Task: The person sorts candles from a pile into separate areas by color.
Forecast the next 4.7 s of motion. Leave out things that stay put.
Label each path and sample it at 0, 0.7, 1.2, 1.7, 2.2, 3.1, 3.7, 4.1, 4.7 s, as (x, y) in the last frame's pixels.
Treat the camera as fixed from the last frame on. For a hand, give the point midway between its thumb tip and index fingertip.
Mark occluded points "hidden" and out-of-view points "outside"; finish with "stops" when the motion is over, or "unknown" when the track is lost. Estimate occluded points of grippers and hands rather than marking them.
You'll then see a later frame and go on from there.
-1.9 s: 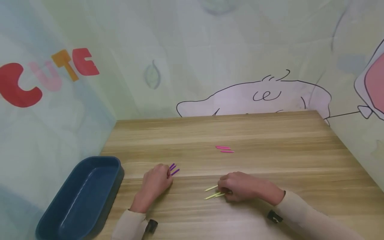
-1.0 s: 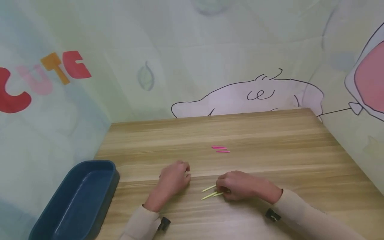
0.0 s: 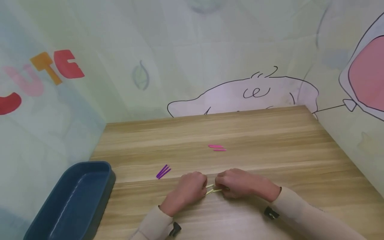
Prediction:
yellow candle: (219, 190) (229, 180) (243, 174) (249, 173) stops
right hand: (216, 189) (226, 180) (240, 174) (246, 173) (248, 174) (227, 176) (204, 189) (202, 191) (210, 190)

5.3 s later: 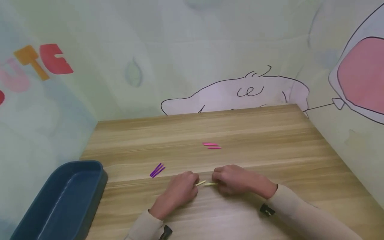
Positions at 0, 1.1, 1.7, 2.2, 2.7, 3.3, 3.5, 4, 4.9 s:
yellow candle: (212, 184) (231, 174) (245, 172) (245, 172) (245, 172) hidden hidden hidden hidden
right hand: (210, 183) (230, 176) (242, 171) (242, 172) (242, 171) (227, 171) (217, 174) (202, 180) (203, 181)

